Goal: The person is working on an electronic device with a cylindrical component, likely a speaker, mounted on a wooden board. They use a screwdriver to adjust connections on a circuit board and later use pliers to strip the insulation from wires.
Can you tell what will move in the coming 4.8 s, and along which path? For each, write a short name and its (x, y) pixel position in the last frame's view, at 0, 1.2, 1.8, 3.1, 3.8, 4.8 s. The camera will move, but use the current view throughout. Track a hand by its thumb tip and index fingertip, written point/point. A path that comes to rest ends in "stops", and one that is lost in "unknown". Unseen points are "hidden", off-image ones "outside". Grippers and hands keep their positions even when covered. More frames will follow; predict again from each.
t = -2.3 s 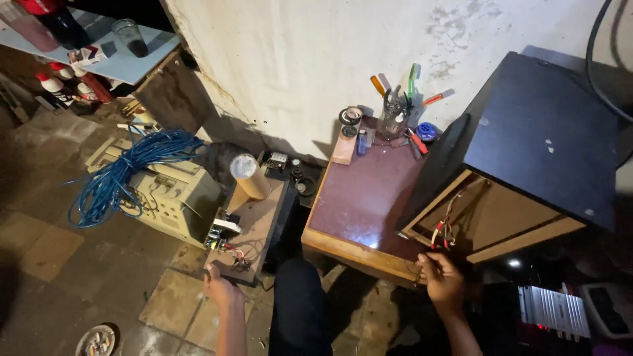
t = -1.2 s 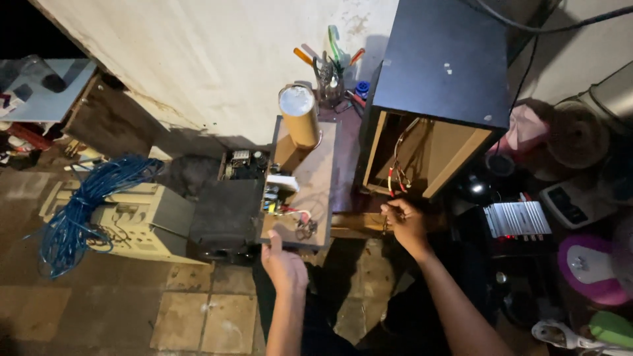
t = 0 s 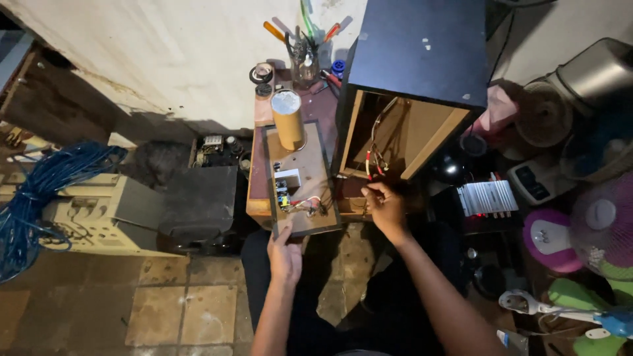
wooden speaker panel with cardboard tube and circuit board: (301, 177) (299, 176) (298, 170) (351, 192) (337, 179) (356, 190)
left hand: (290, 222)/(285, 215) (274, 179)/(267, 186) (251, 197)/(277, 187) (286, 212)/(318, 206) (332, 237)/(275, 213) (300, 212)/(313, 197)
right hand: (365, 190)/(367, 188) (336, 221)/(340, 211) (350, 234)/(349, 215) (388, 309)/(382, 309) (382, 297)/(382, 267) (401, 291)/(397, 270)

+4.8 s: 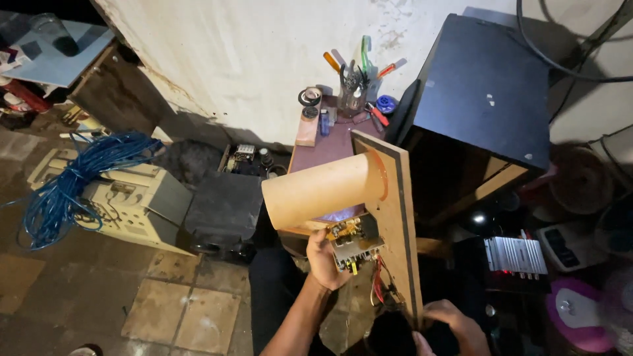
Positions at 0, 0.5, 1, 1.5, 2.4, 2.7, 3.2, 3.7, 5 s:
wooden speaker panel with cardboard tube and circuit board: (389, 222) (387, 217) (400, 225) (383, 227) (385, 212) (392, 201) (392, 195) (394, 199) (388, 193)
left hand: (329, 234)/(344, 222) (346, 259)/(324, 226) (346, 258)/(328, 226) (341, 260)/(325, 221) (318, 216)/(340, 203) (344, 250)/(330, 216) (327, 202)/(348, 202) (330, 213)/(349, 210) (325, 208)/(342, 204)
right hand: (422, 335)/(419, 312) (403, 323)/(410, 309) (392, 274)/(393, 282) (373, 280)/(376, 289) (380, 238)/(376, 224) (371, 233)/(379, 227) (362, 221)/(361, 225) (353, 226)/(367, 232) (347, 222)/(358, 227)

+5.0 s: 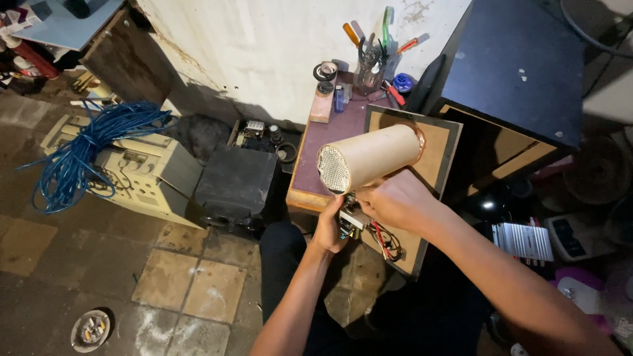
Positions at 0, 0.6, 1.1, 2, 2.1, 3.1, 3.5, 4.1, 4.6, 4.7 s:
wooden speaker panel with cardboard tube and circuit board: (405, 173) (401, 174) (398, 174) (381, 178) (373, 175) (383, 169) stops
left hand: (341, 185)/(357, 183) (337, 185)/(355, 186) (335, 180)/(350, 179) (324, 180)/(340, 177) (314, 180)/(329, 177) (317, 178)/(331, 178) (325, 174)/(343, 175) (326, 177)/(338, 175) (330, 176)/(343, 174) (330, 178)/(345, 177)
right hand: (363, 200)/(374, 205) (360, 202)/(369, 203) (359, 201)/(365, 203) (383, 248)/(378, 246) (383, 263)/(389, 265) (354, 188)/(353, 194) (352, 204)/(354, 193) (357, 200)/(358, 203) (348, 189)/(354, 198) (348, 190)/(355, 201)

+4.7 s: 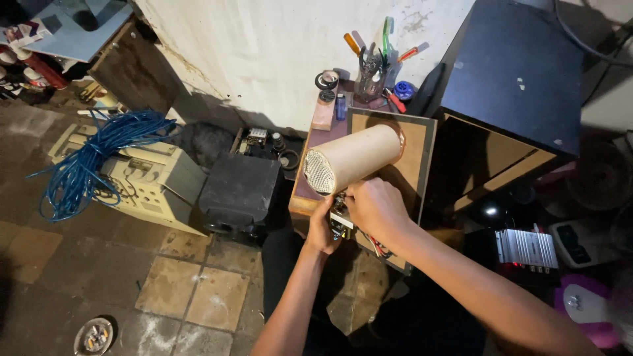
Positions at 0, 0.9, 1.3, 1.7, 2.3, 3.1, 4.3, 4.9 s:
wooden speaker panel with cardboard tube and circuit board: (388, 175) (383, 175) (383, 175) (387, 178) (387, 182) (385, 182) (387, 183) (358, 187)
left hand: (332, 185)/(346, 184) (326, 182)/(345, 184) (322, 179)/(341, 184) (325, 181)/(342, 186) (324, 181)/(346, 189) (325, 180)/(347, 188) (324, 180)/(347, 191) (312, 192)/(332, 193)
right hand: (350, 197)/(357, 208) (352, 200)/(356, 206) (355, 201)/(351, 205) (351, 203)/(348, 207) (349, 206)/(351, 210) (349, 204)/(352, 210) (351, 205)/(350, 210) (357, 212)/(369, 218)

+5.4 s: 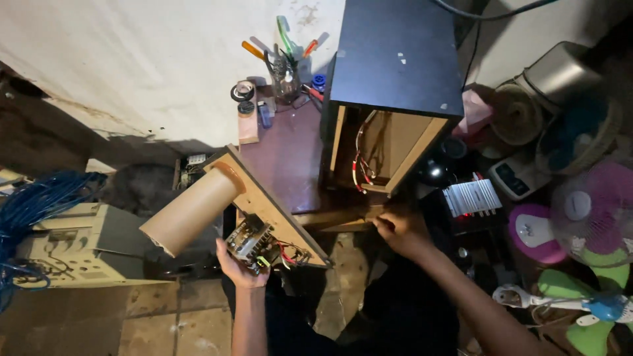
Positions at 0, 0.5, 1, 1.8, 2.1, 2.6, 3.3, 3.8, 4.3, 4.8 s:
wooden speaker panel with cardboard tube and circuit board: (259, 208) (268, 206) (275, 206) (295, 202) (300, 204) (294, 204) (283, 208) (286, 207) (293, 205) (304, 205)
red and black wire with white connector: (367, 178) hidden hidden hidden hidden hidden hidden (367, 172) (370, 187) (359, 190)
left hand: (215, 231)/(243, 213) (226, 235)/(251, 220) (238, 238)/(259, 219) (250, 230)/(268, 216) (255, 228)/(276, 216) (248, 230)/(269, 215) (238, 232)/(258, 216) (239, 231)/(257, 217) (248, 232)/(268, 217) (255, 225)/(276, 213)
right hand: (373, 223)/(379, 220) (354, 190)/(355, 184) (360, 172)/(356, 173) (361, 180)/(350, 178) (359, 183)/(347, 170) (358, 192)/(351, 171) (374, 192)/(378, 171) (367, 184)/(367, 174) (363, 176)/(368, 166) (360, 184)/(350, 169)

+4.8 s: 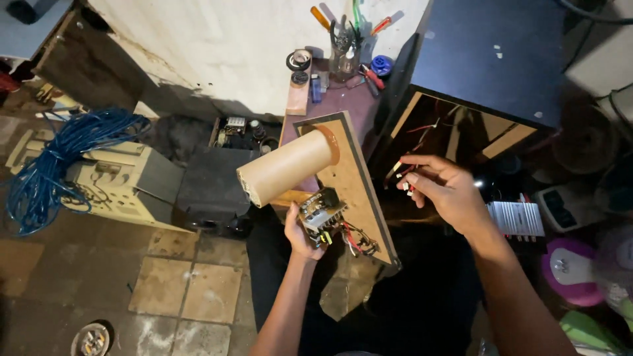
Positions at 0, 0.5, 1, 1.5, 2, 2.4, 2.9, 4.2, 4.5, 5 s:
wooden speaker panel with cardboard tube and circuit board: (341, 188) (324, 187) (319, 184) (328, 181) (337, 180) (341, 179) (359, 180) (351, 189) (353, 187) (347, 193)
red and black wire with white connector: (408, 186) (416, 180) (413, 178) (409, 176) (403, 173) (389, 190) (377, 195) (369, 194) (369, 194) (374, 195)
left hand: (290, 198)/(311, 190) (273, 201)/(297, 190) (273, 204)/(293, 192) (280, 197)/(302, 188) (285, 197)/(303, 185) (294, 198)/(310, 189) (315, 202)/(327, 196) (338, 226)/(327, 209) (349, 217)/(333, 194) (338, 228)/(343, 216)
right hand: (411, 179)/(403, 162) (412, 190)/(409, 182) (411, 183)/(407, 170) (411, 193)/(403, 178) (406, 173)/(400, 170) (391, 190)/(386, 185) (379, 194)/(379, 196) (364, 203)/(369, 203) (364, 205)/(369, 204) (396, 198)/(367, 192)

